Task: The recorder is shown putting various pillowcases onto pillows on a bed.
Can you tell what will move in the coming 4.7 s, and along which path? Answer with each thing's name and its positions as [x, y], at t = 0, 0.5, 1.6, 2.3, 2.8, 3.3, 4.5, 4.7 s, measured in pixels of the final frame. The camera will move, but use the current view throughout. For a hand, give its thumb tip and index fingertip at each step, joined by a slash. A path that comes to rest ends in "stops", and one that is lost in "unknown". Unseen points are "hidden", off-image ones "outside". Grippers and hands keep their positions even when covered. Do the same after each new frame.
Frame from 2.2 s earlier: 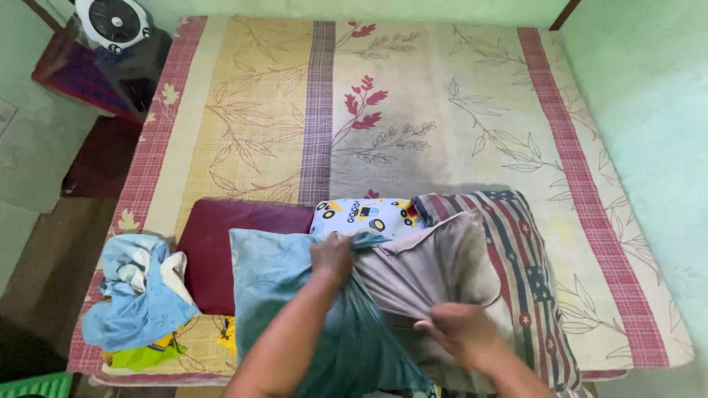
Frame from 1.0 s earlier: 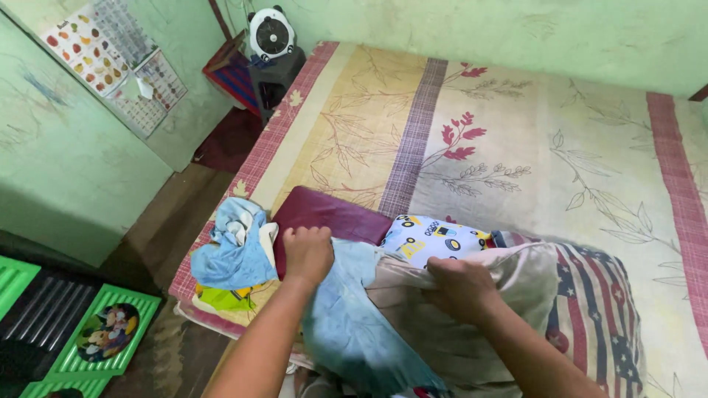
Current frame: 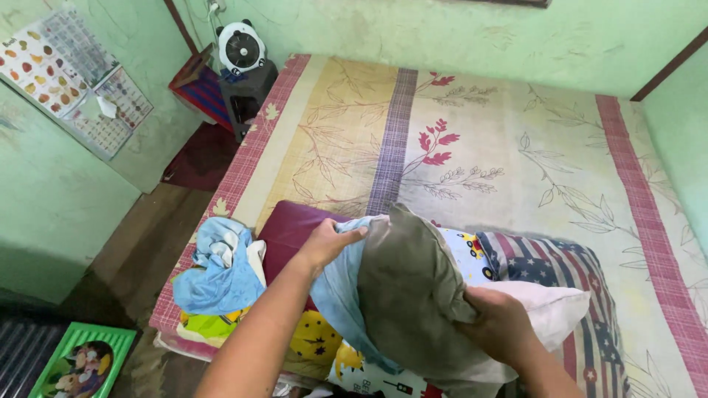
light blue and cream pillowcase: [340, 290] [293, 301] [288, 271] [212, 253] [208, 264] stops
gray pillow: [454, 304] [430, 275] [407, 248] [407, 248] [400, 249] [349, 170] [284, 202] [284, 202]
truck-print white pillowcase: [382, 374] [382, 374] [382, 374] [382, 374] [382, 374] [382, 374] [437, 308] [446, 303]
left hand: [364, 230]/[341, 231] [237, 279]/[224, 272] [234, 252]/[246, 231] [189, 311]/[185, 267] [282, 298]/[281, 274] [313, 203]/[334, 219] [377, 315]/[368, 302] [363, 258]/[370, 248]
right hand: [453, 324]/[454, 297] [528, 256]/[537, 242] [294, 264]/[284, 252] [249, 275]/[239, 244] [417, 285]/[469, 277] [352, 186]/[353, 169] [473, 339]/[511, 326] [515, 303]/[503, 291]

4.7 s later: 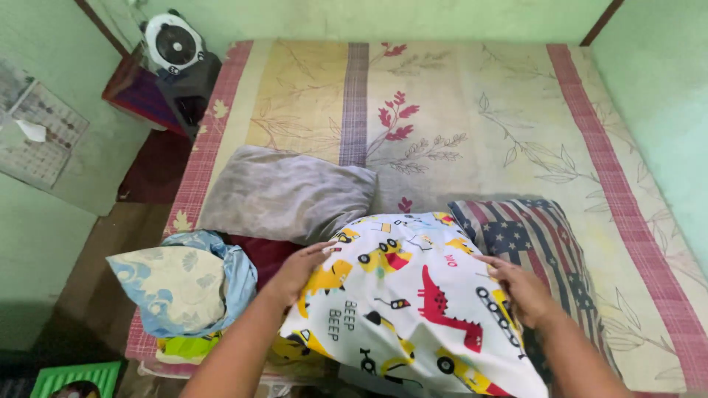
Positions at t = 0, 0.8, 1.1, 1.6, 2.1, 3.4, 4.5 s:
truck-print white pillowcase: [409, 298] [378, 252] [376, 269] [377, 276] [354, 302] [368, 313] [372, 303]
white pillow: hidden hidden hidden hidden [427, 278] [357, 252] [384, 256]
left hand: [329, 257]/[336, 245] [274, 218]/[293, 219] [289, 224]/[308, 231] [297, 217]/[324, 233] [314, 195]/[330, 199] [337, 203]/[354, 212] [347, 286]/[344, 271]
right hand: [485, 274]/[474, 264] [483, 233]/[474, 241] [472, 258]/[510, 219] [433, 242]/[427, 227] [398, 234]/[368, 198] [347, 289]/[360, 257] [407, 231]/[409, 206]

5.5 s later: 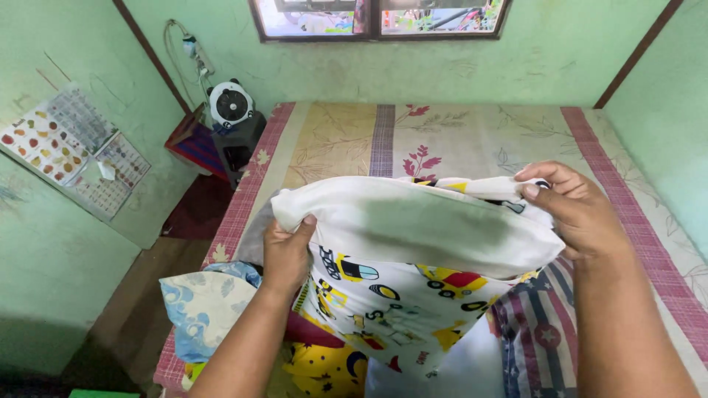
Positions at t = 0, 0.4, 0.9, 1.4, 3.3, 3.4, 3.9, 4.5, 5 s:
truck-print white pillowcase: [404, 298] [400, 317] [414, 302] [406, 312] [317, 334] [318, 319] [302, 288] [231, 300] [266, 267]
white pillow: [420, 227] [413, 252] [484, 241] [483, 243] [583, 255] [550, 264] [500, 227] [345, 196] [324, 239]
left hand: [313, 216]/[317, 204] [361, 259]/[366, 247] [373, 259]/[363, 230] [367, 273]/[363, 267] [231, 235]/[245, 240] [259, 220]/[270, 226] [162, 196]/[177, 199] [141, 217]/[151, 222] [104, 198]/[128, 203]
right hand: [523, 193]/[521, 179] [459, 252]/[461, 215] [430, 242]/[429, 219] [483, 211]/[484, 198] [674, 230]/[680, 220] [628, 235]/[634, 226] [537, 170]/[531, 158] [400, 177]/[415, 165] [252, 283]/[255, 263]

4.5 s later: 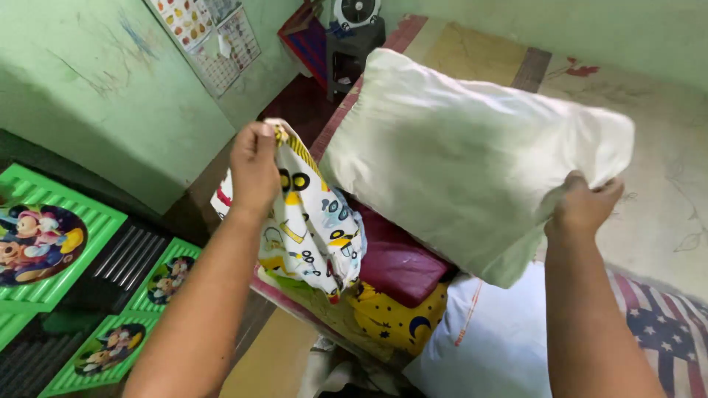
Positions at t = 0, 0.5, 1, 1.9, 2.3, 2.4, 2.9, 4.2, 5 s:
truck-print white pillowcase: [310, 221] [346, 201] [307, 201] [298, 231] stops
white pillow: [470, 160] [426, 199] stops
pale gray pillowcase with printed side: [492, 337] [492, 337] [492, 337] [511, 372] [488, 358] [479, 360] [513, 342] [428, 246] [672, 343]
left hand: [267, 128]/[275, 136] [251, 107]/[274, 121] [266, 229]/[261, 230] [505, 294]/[506, 262] [485, 320]/[470, 301] [470, 326]/[449, 311] [588, 381]/[584, 364] [366, 189]/[378, 198] [395, 220]/[361, 181]
right hand: [574, 170]/[601, 160] [345, 224]/[352, 204] [326, 212]/[323, 191] [578, 330]/[607, 312] [564, 379]/[580, 374] [550, 384]/[577, 390] [578, 376]/[570, 377] [544, 286]/[552, 263] outside

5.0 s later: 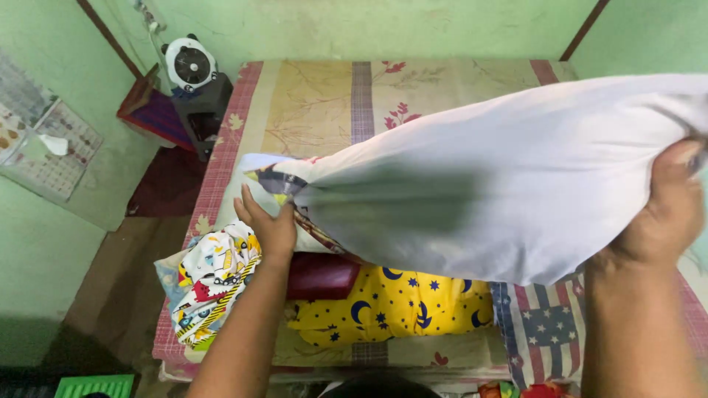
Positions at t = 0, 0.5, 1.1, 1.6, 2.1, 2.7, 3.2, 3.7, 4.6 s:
pale gray pillowcase with printed side: [487, 182] [543, 215] [519, 254] [502, 260] [412, 280] [417, 292] [425, 290] [409, 281] [432, 214]
cow-print pillow: hidden hidden [486, 224] [447, 233] [448, 232] [435, 235] [423, 221] [446, 220] [550, 134]
left hand: [293, 205]/[248, 183] [387, 142]/[396, 136] [465, 202]/[455, 210] [437, 208]/[427, 216] [367, 210]/[356, 203] [354, 258]/[361, 249] [385, 241]/[384, 227] [317, 259]/[317, 254] [313, 264]/[327, 265]

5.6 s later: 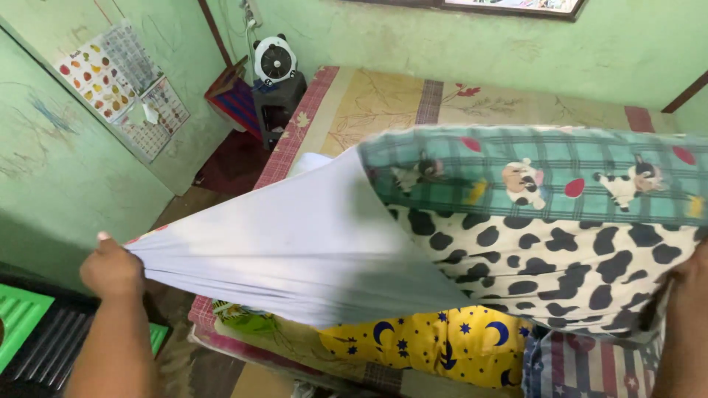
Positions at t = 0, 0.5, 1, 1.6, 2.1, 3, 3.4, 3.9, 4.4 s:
pale gray pillowcase with printed side: [299, 243] [287, 276] [275, 273] [281, 217] [253, 218] [283, 244] stops
cow-print pillow: [570, 202] [553, 212] [440, 176] [388, 197] stops
yellow moon-and-star bolster: [431, 343] [431, 343] [431, 343] [431, 343] [431, 343] [459, 317] [467, 325] [470, 347] [446, 291]
left hand: [109, 230]/[122, 253] [239, 204]/[245, 216] [199, 198]/[204, 209] [175, 152]/[182, 166] [263, 241]/[251, 234] [409, 347]/[410, 321] [409, 345]/[410, 333] [429, 347]/[427, 344] [390, 251]/[374, 253]

